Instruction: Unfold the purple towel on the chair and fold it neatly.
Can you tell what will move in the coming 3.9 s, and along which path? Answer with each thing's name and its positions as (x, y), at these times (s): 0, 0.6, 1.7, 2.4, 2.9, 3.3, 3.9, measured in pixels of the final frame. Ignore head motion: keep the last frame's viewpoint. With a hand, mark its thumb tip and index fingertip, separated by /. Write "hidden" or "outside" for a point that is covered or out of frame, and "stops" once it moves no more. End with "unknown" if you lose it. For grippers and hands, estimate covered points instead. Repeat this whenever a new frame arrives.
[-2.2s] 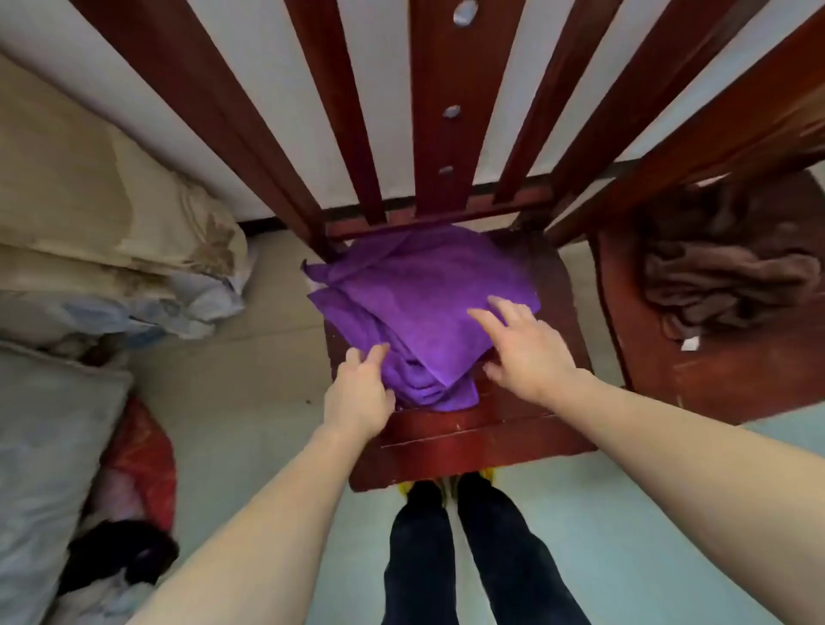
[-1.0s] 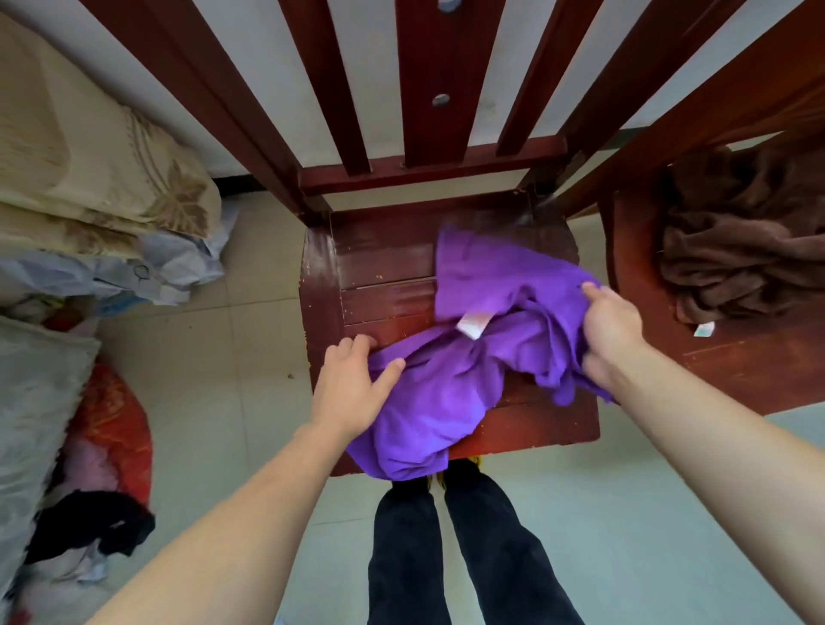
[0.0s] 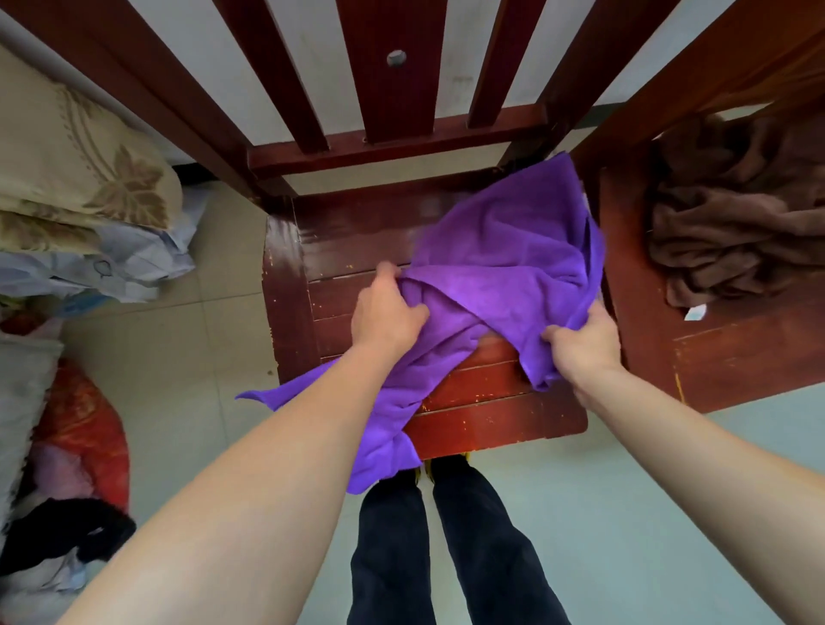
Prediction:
purple towel: (467, 303) (480, 322) (418, 338) (422, 320) (419, 317) (411, 308) (433, 304)
left hand: (422, 302)/(406, 285) (461, 332)/(441, 315) (316, 357)/(305, 366) (302, 269)/(280, 288) (345, 406)/(337, 404) (299, 287)/(298, 296) (418, 451)/(429, 466)
right hand: (546, 332)/(558, 311) (555, 287)/(568, 310) (531, 252)/(539, 257) (545, 228)/(560, 231) (521, 375)/(519, 376) (563, 233)/(590, 237) (537, 329)/(541, 345)

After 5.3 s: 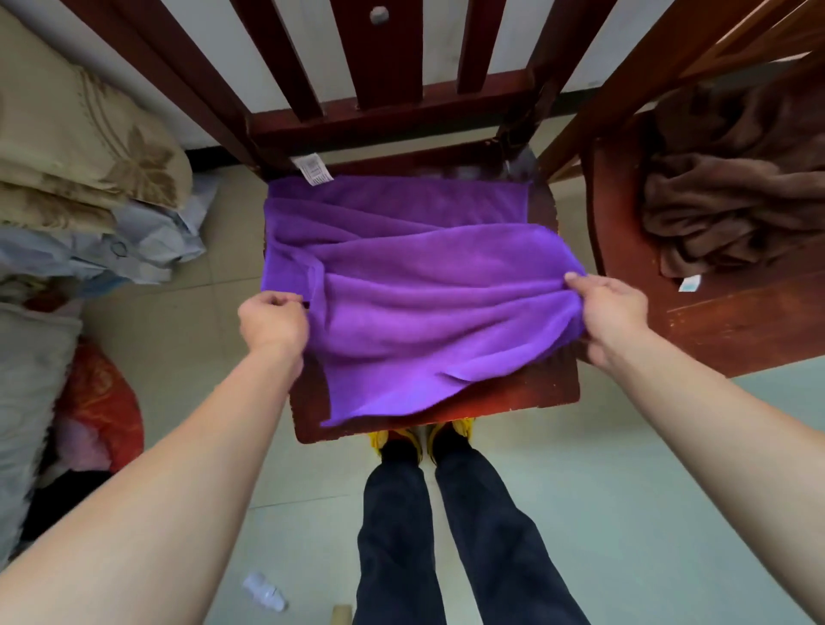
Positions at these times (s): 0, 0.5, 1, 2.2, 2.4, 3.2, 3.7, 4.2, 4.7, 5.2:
purple towel: (419, 291) (419, 291) (424, 373) outside outside hidden hidden hidden hidden outside
left hand: (291, 306)/(301, 302) (370, 411)/(361, 422) (322, 509)/(318, 524) outside outside unknown
right hand: (563, 276)/(570, 281) (522, 379)/(530, 385) (590, 435)/(587, 464) outside outside unknown

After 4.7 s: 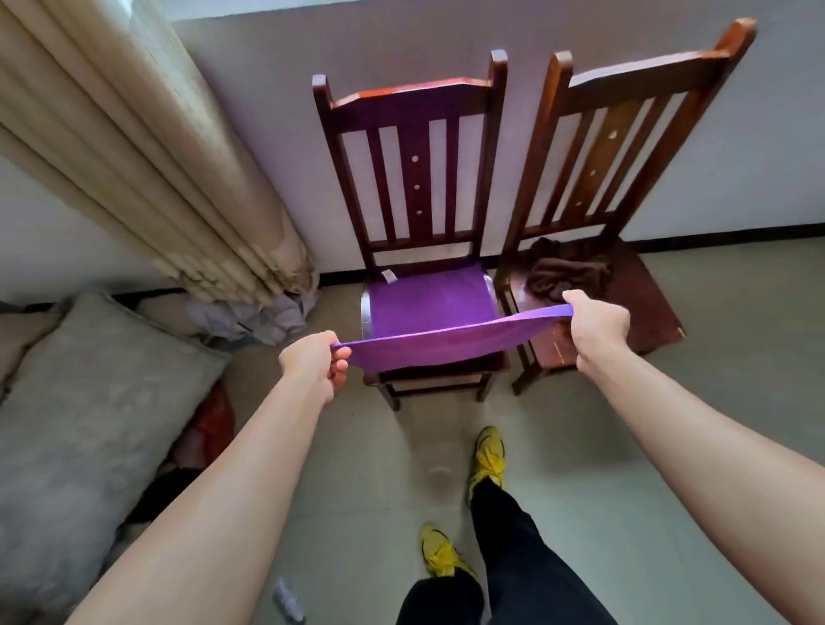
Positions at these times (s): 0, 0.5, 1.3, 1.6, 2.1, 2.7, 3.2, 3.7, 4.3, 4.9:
purple towel: (436, 322) (442, 324) (438, 322) (437, 330) (436, 332) (437, 329) (440, 335) (441, 337) (442, 346) (440, 335)
left hand: (337, 345)/(340, 343) (371, 333)/(366, 325) (376, 294)/(379, 293) (379, 294)/(378, 298) (390, 371)/(385, 374) (396, 373)/(389, 375) (396, 381)/(393, 382) (391, 380)/(392, 380) (385, 393)/(382, 395) (395, 300)/(390, 299)
right hand: (565, 291)/(569, 310) (547, 296)/(538, 303) (486, 279)/(491, 283) (479, 278)/(486, 284) (492, 352)/(500, 355) (499, 348)/(508, 347) (501, 364)/(509, 369) (504, 363)/(513, 365) (520, 384)/(517, 386) (486, 295)/(490, 293)

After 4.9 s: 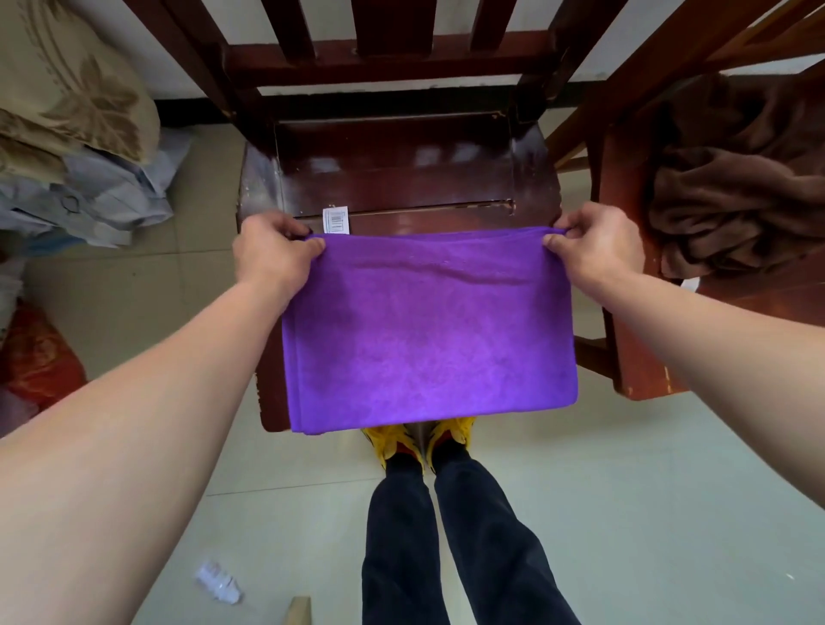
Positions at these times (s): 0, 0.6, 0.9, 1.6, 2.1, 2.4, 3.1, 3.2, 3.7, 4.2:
purple towel: (431, 329) (429, 325) (429, 328) (401, 189) (400, 241) (398, 250) (398, 239) (399, 240) (430, 255) (354, 277)
left hand: (323, 235)/(310, 228) (304, 276)/(293, 265) (302, 270)/(297, 248) (159, 75)/(186, 61) (248, 310)/(258, 296) (252, 343)/(262, 320) (322, 265)/(300, 187) (316, 284)/(299, 205) (372, 327)/(333, 252) (211, 338)/(197, 316)
right hand: (544, 232)/(555, 226) (544, 234)/(562, 230) (522, 242)/(527, 221) (626, 52)/(627, 36) (562, 283)/(556, 281) (538, 328)/(522, 315) (508, 205)/(535, 149) (521, 197)/(563, 159) (545, 253)/(549, 236) (351, 290)/(357, 244)

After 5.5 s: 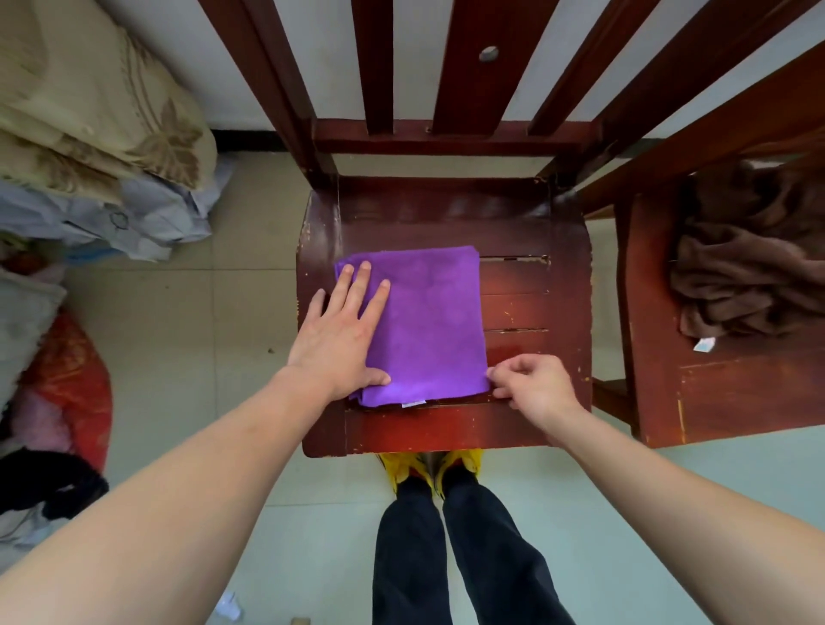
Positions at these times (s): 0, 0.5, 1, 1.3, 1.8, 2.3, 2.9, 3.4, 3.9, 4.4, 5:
purple towel: (415, 326) (464, 318) (485, 305) (482, 310) (469, 335) (470, 359) (463, 347) (456, 342) (471, 330) (455, 346) (508, 396)
left hand: (392, 379)/(383, 274) (417, 316)/(416, 294) (444, 263)/(442, 240) (446, 260)/(506, 210) (400, 297)/(429, 274) (425, 367)/(405, 364) (417, 337)/(434, 298) (394, 324)/(385, 281) (280, 357)/(281, 358) (390, 318)/(372, 305) (467, 384)/(452, 363)
right hand: (487, 371)/(490, 378) (490, 335)/(508, 329) (515, 342)/(560, 322) (507, 345)/(532, 331) (532, 363)/(533, 357) (554, 380)/(545, 374) (476, 358)/(495, 319) (466, 354)/(487, 307) (395, 339)/(391, 302) (478, 368)/(496, 320) (520, 432)/(549, 422)

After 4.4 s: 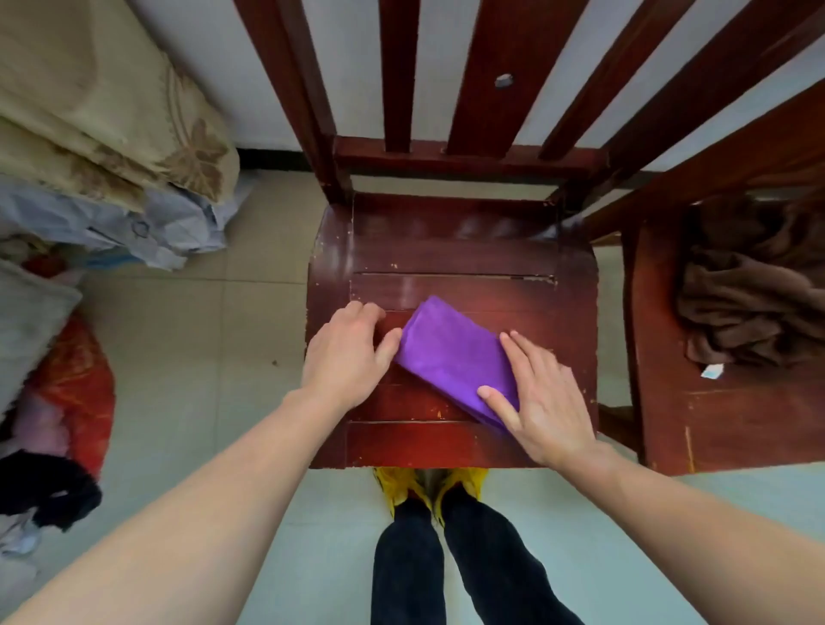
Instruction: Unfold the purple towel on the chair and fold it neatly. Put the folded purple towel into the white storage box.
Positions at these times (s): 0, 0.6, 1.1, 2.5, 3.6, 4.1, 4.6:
purple towel: (462, 361) (513, 413) outside hidden hidden hidden hidden
left hand: (398, 329)/(380, 317) (472, 399)/(458, 376) outside unknown
right hand: (483, 384)/(503, 337) (524, 450)/(554, 442) outside unknown

